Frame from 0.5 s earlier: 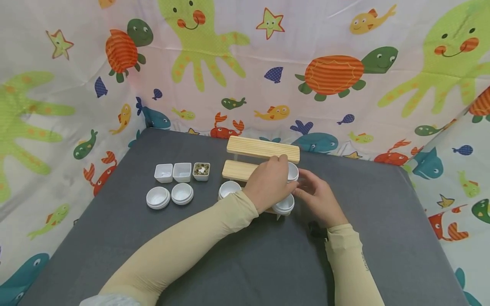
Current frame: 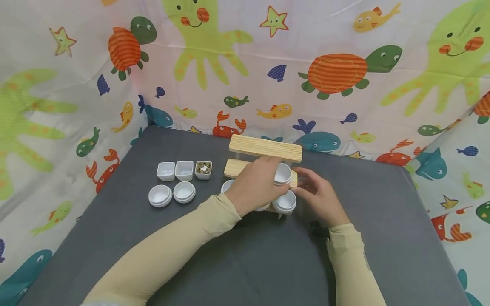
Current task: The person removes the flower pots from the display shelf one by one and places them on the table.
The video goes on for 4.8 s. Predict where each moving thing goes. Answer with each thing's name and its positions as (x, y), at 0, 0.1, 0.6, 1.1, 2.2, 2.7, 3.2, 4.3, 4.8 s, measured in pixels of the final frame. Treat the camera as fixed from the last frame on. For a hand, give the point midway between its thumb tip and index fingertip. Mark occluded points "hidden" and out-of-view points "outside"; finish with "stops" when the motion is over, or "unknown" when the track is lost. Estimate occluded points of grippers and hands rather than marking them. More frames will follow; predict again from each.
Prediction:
round white flower pot: (282, 174) (273, 174) (218, 169) (201, 183) (208, 191) (208, 191) (208, 191) hidden hidden
left hand: (287, 171) (279, 170) (224, 168) (207, 180) (214, 188) (214, 188) (215, 187) (239, 190) (238, 189)

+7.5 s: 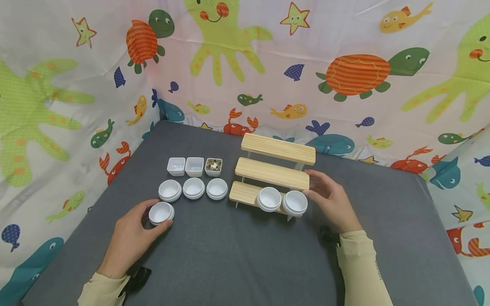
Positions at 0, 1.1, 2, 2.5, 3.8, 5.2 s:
round white flower pot: (269, 199) (269, 199) (269, 199) (269, 199) (236, 201) (195, 212)
left hand: (168, 210) (187, 193) (267, 196) (276, 197) (244, 199) (202, 209)

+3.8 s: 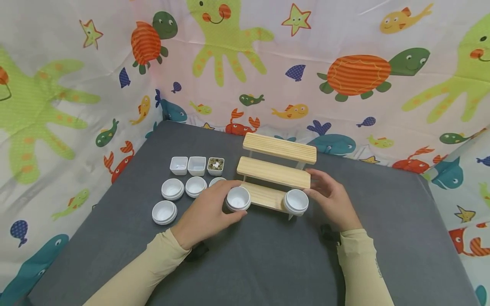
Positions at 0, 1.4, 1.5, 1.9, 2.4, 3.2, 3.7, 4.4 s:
round white flower pot: (238, 200) (197, 210) (197, 210) (195, 210) stops
left hand: (245, 197) (204, 207) (204, 206) (202, 207) (201, 208) (203, 202) (246, 198) (297, 204)

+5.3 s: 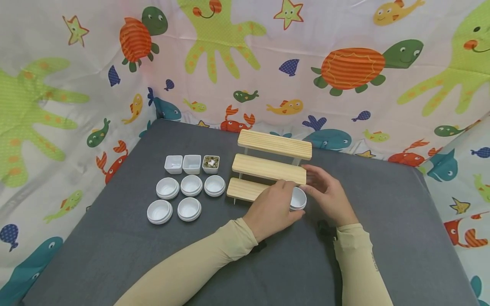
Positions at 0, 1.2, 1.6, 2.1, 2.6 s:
round white flower pot: (296, 200) (239, 204) (218, 206) (217, 210) (215, 210)
left hand: (300, 199) (246, 203) (225, 204) (223, 208) (222, 208)

